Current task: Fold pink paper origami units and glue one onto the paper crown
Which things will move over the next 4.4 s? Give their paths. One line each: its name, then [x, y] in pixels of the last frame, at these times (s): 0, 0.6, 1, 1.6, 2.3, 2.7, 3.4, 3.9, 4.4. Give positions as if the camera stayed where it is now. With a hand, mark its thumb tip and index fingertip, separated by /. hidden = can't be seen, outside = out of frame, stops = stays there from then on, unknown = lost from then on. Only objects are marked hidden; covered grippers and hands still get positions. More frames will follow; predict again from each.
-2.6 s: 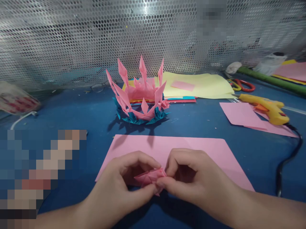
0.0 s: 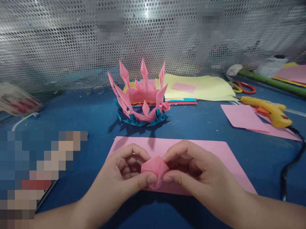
small folded pink origami unit: [155, 170] [154, 177] [155, 179] [157, 180] [158, 177] [159, 172] [155, 177] [153, 176] [152, 173]
left hand: [160, 181]/[147, 167] [157, 181]/[155, 179] [152, 182]/[156, 183] [150, 183]/[157, 181] [159, 180]/[158, 180] [161, 173]/[160, 178] [160, 177]/[154, 185] [156, 172]/[143, 171] [155, 164]/[149, 156]
right hand: [163, 177]/[166, 168] [159, 185]/[164, 184] [153, 199]/[170, 176] [151, 202]/[162, 183] [154, 190]/[163, 179] [157, 185]/[165, 173] [153, 187]/[148, 166] [161, 176]/[151, 160] [161, 179]/[162, 178]

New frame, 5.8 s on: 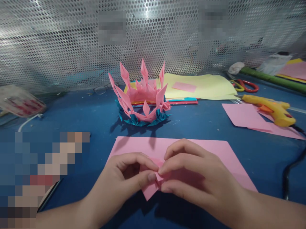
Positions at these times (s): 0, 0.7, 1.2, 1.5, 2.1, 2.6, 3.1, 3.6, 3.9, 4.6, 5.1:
small folded pink origami unit: [155, 179] [158, 185] [158, 177] [159, 181] [158, 169] [156, 169] [154, 169] [153, 169] [153, 164] stops
left hand: [162, 177]/[159, 174] [159, 177]/[164, 175] [158, 175]/[161, 166] [159, 180]/[163, 169] [157, 167]/[148, 147] [163, 166]/[161, 181] [163, 166]/[161, 181] [156, 166]/[155, 185] [166, 178]/[155, 187] [164, 176]/[158, 181] [163, 175]/[159, 181]
right hand: [161, 183]/[161, 179] [161, 178]/[166, 184] [157, 182]/[166, 182] [159, 181]/[167, 186] [156, 195]/[170, 173] [172, 173]/[157, 177] [163, 181]/[153, 180] [165, 185]/[154, 185] [162, 184]/[152, 178] [154, 179]/[168, 181] [155, 179]/[170, 186]

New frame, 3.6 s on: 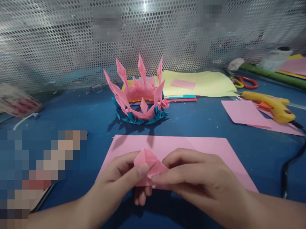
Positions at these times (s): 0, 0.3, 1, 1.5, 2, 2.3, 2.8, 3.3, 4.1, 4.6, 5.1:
small folded pink origami unit: [150, 167] [150, 163] [152, 165] [152, 164] [153, 164] [154, 165] [150, 169] [149, 171] [153, 174] [153, 172] [149, 168]
left hand: [152, 165]/[152, 184] [163, 177]/[152, 185] [162, 175]/[155, 179] [161, 173]/[157, 179] [161, 172]/[157, 180] [162, 176]/[157, 183] [158, 185]/[157, 187] [161, 191]/[160, 185] [162, 180]/[163, 192] [163, 179]/[159, 193] [159, 169]/[155, 188]
right hand: [162, 184]/[151, 184] [159, 182]/[149, 177] [151, 178]/[165, 180] [152, 178]/[167, 184] [155, 179]/[171, 184] [158, 178]/[170, 187] [156, 176]/[155, 183] [160, 176]/[161, 177] [164, 170]/[161, 174] [158, 176]/[154, 178] [157, 170]/[151, 174]

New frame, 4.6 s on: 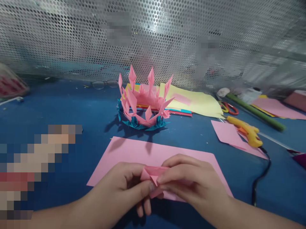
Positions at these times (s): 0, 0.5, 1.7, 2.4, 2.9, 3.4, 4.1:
small folded pink origami unit: [154, 178] [151, 174] [158, 191] [155, 188] [150, 173] [150, 170] [148, 165]
left hand: [164, 185]/[156, 200] [163, 175]/[154, 194] [156, 197]/[150, 203] [156, 183]/[150, 172] [160, 169]/[151, 174] [160, 161]/[155, 182] [157, 162]/[152, 174]
right hand: [160, 182]/[157, 184] [158, 176]/[154, 180] [159, 191]/[160, 200] [163, 175]/[157, 183] [155, 188]/[155, 173] [160, 173]/[152, 169] [161, 172]/[153, 177]

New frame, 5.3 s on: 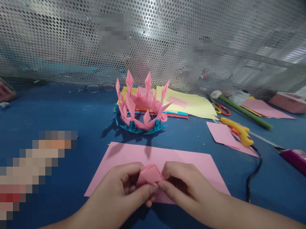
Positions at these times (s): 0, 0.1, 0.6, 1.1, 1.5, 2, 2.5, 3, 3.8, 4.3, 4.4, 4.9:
small folded pink origami unit: [150, 176] [150, 176] [153, 173] [154, 178] [153, 179] [151, 187] [154, 180] [153, 189] [150, 186] [150, 181] [150, 181] [150, 184]
left hand: [159, 187]/[155, 193] [158, 185]/[155, 193] [159, 182]/[154, 192] [166, 186]/[150, 196] [160, 188]/[150, 194] [154, 192]/[154, 192] [155, 178]/[158, 177] [155, 176]/[162, 182] [155, 178]/[160, 178] [154, 173]/[154, 170] [153, 170]/[150, 166] [155, 175]/[154, 187]
right hand: [159, 181]/[170, 192] [158, 180]/[170, 191] [158, 182]/[165, 191] [148, 198]/[165, 213] [152, 196]/[159, 199] [161, 184]/[152, 185] [154, 186]/[160, 178] [154, 188]/[163, 178] [161, 181]/[158, 173] [160, 176]/[160, 167] [161, 178]/[160, 165] [164, 188]/[155, 190]

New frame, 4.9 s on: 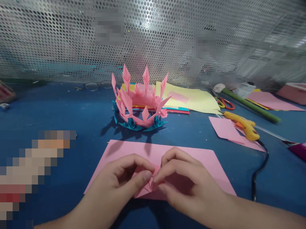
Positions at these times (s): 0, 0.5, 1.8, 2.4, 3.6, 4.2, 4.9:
small folded pink origami unit: [149, 182] [150, 180] [152, 173] [154, 172] [162, 176] [157, 177] [159, 196]
left hand: [154, 173]/[153, 185] [151, 170]/[162, 171] [154, 177]/[167, 169] [160, 184]/[171, 168] [148, 186]/[162, 183] [153, 174]/[149, 180] [155, 195]/[148, 210]
right hand: [163, 186]/[154, 188] [162, 181]/[155, 185] [161, 177]/[153, 181] [159, 179]/[164, 184] [158, 180]/[166, 172] [156, 205]/[152, 176] [159, 198]/[158, 213]

